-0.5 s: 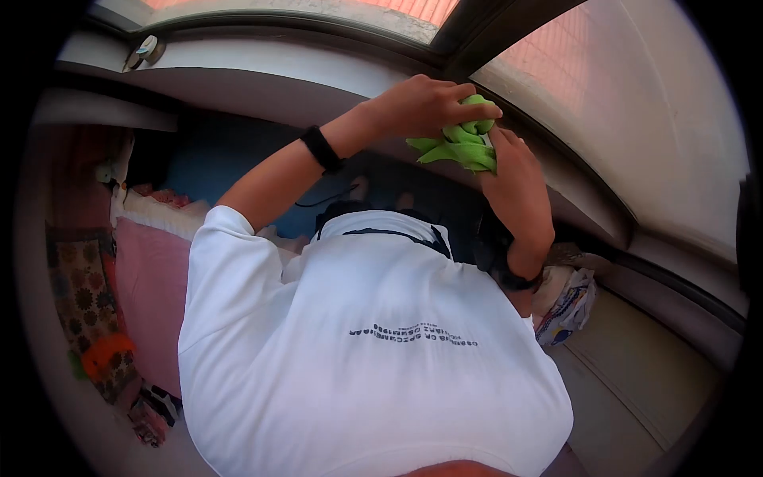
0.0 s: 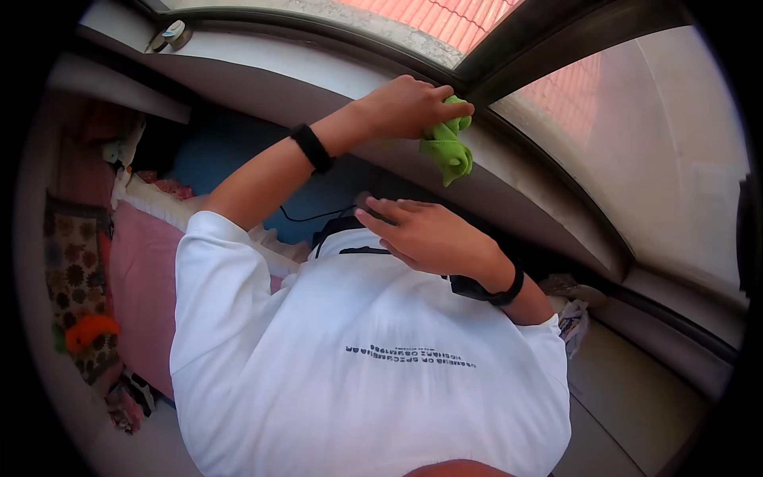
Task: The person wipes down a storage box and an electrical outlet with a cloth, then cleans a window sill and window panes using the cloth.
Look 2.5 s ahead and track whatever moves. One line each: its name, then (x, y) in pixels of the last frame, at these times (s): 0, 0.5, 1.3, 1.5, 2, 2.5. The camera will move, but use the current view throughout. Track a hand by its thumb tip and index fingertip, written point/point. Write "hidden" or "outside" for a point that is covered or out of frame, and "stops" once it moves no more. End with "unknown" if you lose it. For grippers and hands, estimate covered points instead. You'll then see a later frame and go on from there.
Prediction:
green cleaning cloth: (448, 141) (586, 141) (694, 265) (703, 223) (602, 189) (650, 137)
left hand: (433, 121)/(471, 107) (593, 155)/(617, 85) (625, 141)/(629, 125) (589, 43)/outside (584, 55)/outside (565, 47)/outside
right hand: (386, 231)/(359, 207) (518, 165)/(526, 156) (702, 271)/(706, 289) (700, 206)/(726, 228) (596, 188)/(625, 170) (617, 117)/(659, 108)

